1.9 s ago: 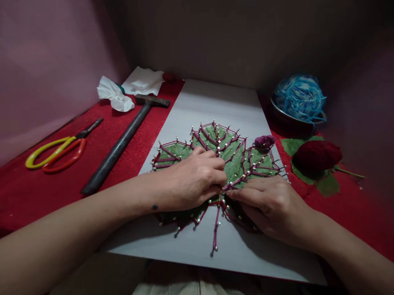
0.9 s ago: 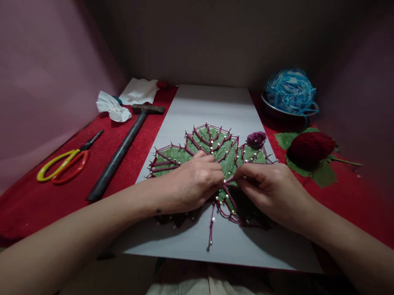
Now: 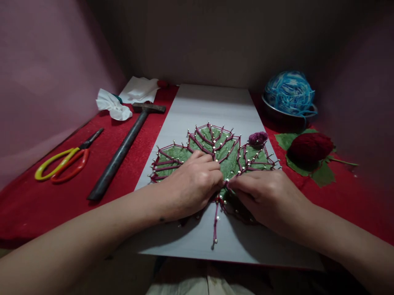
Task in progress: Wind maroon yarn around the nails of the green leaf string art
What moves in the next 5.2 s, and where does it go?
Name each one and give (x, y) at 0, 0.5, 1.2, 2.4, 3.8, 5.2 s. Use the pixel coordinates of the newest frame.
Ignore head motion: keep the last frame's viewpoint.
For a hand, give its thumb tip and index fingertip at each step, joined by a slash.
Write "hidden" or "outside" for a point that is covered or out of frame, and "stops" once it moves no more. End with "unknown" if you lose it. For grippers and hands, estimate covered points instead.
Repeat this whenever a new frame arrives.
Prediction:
maroon yarn strand: (226, 184) (227, 182) (232, 184) (241, 172) (238, 176) (240, 186)
left hand: (222, 183)/(216, 190) (223, 185)/(223, 187) (227, 183)/(228, 182) (228, 179)/(223, 185) (222, 178)/(224, 185) (222, 183)/(227, 180)
right hand: (236, 185)/(233, 192) (241, 191)/(229, 187) (250, 188)/(241, 192) (256, 168)/(250, 172) (260, 177)/(250, 180) (263, 199)/(270, 212)

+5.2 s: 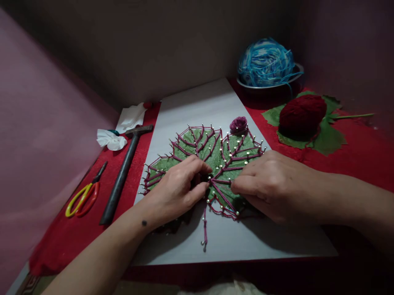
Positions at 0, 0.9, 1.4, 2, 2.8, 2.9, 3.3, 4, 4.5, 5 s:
small purple yarn ball: (238, 125) (238, 125) (238, 125) (238, 125) (235, 120) (236, 115) (225, 98) (234, 106) (246, 116) (246, 116)
maroon yarn strand: (222, 183) (234, 203) (232, 203) (248, 220) (248, 217) (248, 217) (246, 217) (238, 231) (243, 220) (233, 211)
left hand: (206, 183)/(210, 179) (206, 181)/(211, 185) (208, 181)/(219, 177) (239, 225)/(241, 225) (227, 221)/(233, 230) (226, 223)/(233, 230) (225, 223)/(232, 230) (227, 216)/(233, 231) (232, 207)/(232, 219) (230, 207)/(232, 217)
right hand: (247, 190)/(256, 203) (271, 230)/(254, 229) (261, 230)/(253, 234) (260, 233)/(250, 238) (237, 117)/(235, 122) (239, 105)/(237, 109) (256, 32)/(264, 30) (324, 90)/(300, 51) (262, 222)/(258, 217) (231, 217)/(233, 209)

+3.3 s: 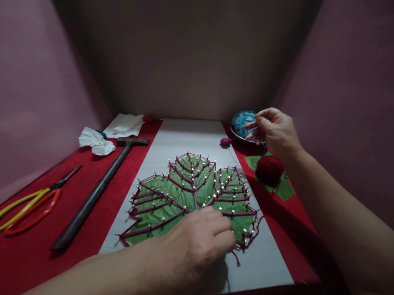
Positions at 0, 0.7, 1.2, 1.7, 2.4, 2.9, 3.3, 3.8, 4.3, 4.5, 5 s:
small purple yarn ball: (225, 142) (235, 152) (244, 162) stops
maroon yarn strand: (239, 244) (239, 252) (239, 246) (231, 238) (226, 232) (226, 232) (231, 227) (228, 230) (231, 227) stops
left hand: (219, 251)/(225, 257) (224, 242)/(228, 257) (229, 234)/(229, 245) (226, 234)/(227, 244) (223, 231)/(225, 238) (227, 233)/(224, 241) (227, 235)/(226, 243) (225, 233)/(223, 240) (230, 234)/(228, 229) (230, 237)/(231, 234) (230, 232)/(228, 228)
right hand: (254, 116)/(258, 117) (290, 169)/(282, 150) (254, 246)/(250, 242) (234, 240)/(231, 235) (229, 237)/(225, 236) (226, 237)/(226, 236) (233, 227)/(232, 229) (226, 241)/(222, 231) (229, 228)/(227, 236) (228, 227)/(228, 237) (228, 224)/(228, 238)

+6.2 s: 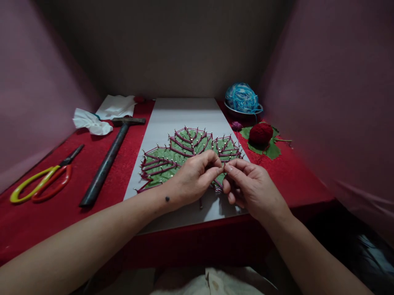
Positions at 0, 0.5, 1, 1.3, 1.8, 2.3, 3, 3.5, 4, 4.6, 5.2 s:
small purple yarn ball: (236, 126) (236, 126) (236, 126) (238, 136) stops
maroon yarn strand: (223, 166) (221, 170) (231, 166) (242, 158) (218, 165) (218, 160) (219, 163) (222, 165) (221, 169) (225, 165) (224, 170)
left hand: (222, 168)/(220, 174) (221, 166)/(219, 170) (219, 164)/(217, 169) (218, 164)/(217, 169) (218, 162)/(217, 167) (219, 162)/(217, 166) (219, 163)/(218, 168) (220, 166)/(219, 169) (221, 166)/(220, 170) (223, 174)/(223, 182) (223, 176)/(224, 169)
right hand: (223, 164)/(224, 172) (221, 172)/(221, 181) (244, 168)/(245, 171) (271, 153)/(272, 157) (218, 168)/(213, 161) (219, 155)/(220, 162) (219, 163)/(218, 169) (225, 174)/(221, 165) (224, 171)/(224, 172) (224, 164)/(227, 171) (224, 170)/(228, 171)

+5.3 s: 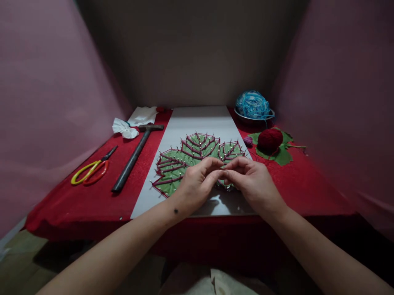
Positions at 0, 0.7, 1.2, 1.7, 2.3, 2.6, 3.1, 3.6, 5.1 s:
left hand: (223, 171)/(225, 168) (220, 170)/(219, 178) (219, 169)/(221, 176) (218, 169)/(220, 175) (215, 167)/(219, 173) (214, 170)/(217, 176) (214, 167)/(216, 171) (215, 170)/(218, 174) (215, 175)/(218, 182)
right hand: (220, 170)/(225, 173) (219, 175)/(223, 173) (225, 176)/(222, 171) (228, 175)/(220, 180) (223, 174)/(225, 179) (219, 178)/(225, 181) (214, 173)/(219, 180) (217, 174)/(224, 182) (216, 174)/(220, 180)

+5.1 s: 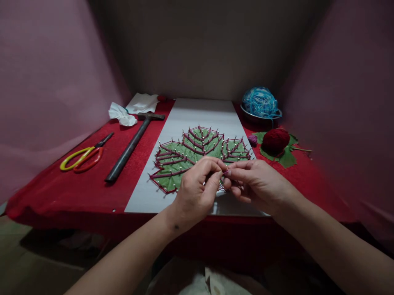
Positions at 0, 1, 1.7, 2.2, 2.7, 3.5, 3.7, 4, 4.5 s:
maroon yarn strand: (224, 172) (222, 170) (218, 166) (220, 173) (224, 175) (227, 193) (228, 196) (228, 199) (226, 200)
left hand: (220, 172)/(224, 180) (220, 169)/(222, 179) (214, 167)/(219, 173) (215, 173)/(218, 177) (217, 175)/(222, 178) (221, 212)/(229, 218) (221, 221)/(231, 225) (217, 215)/(224, 224) (219, 205)/(226, 216)
right hand: (222, 171)/(226, 178) (221, 170)/(225, 175) (215, 165)/(222, 174) (218, 173)/(225, 184) (226, 177)/(223, 185) (229, 192)/(226, 203) (230, 192)/(228, 203) (229, 193)/(228, 202) (229, 197)/(230, 210)

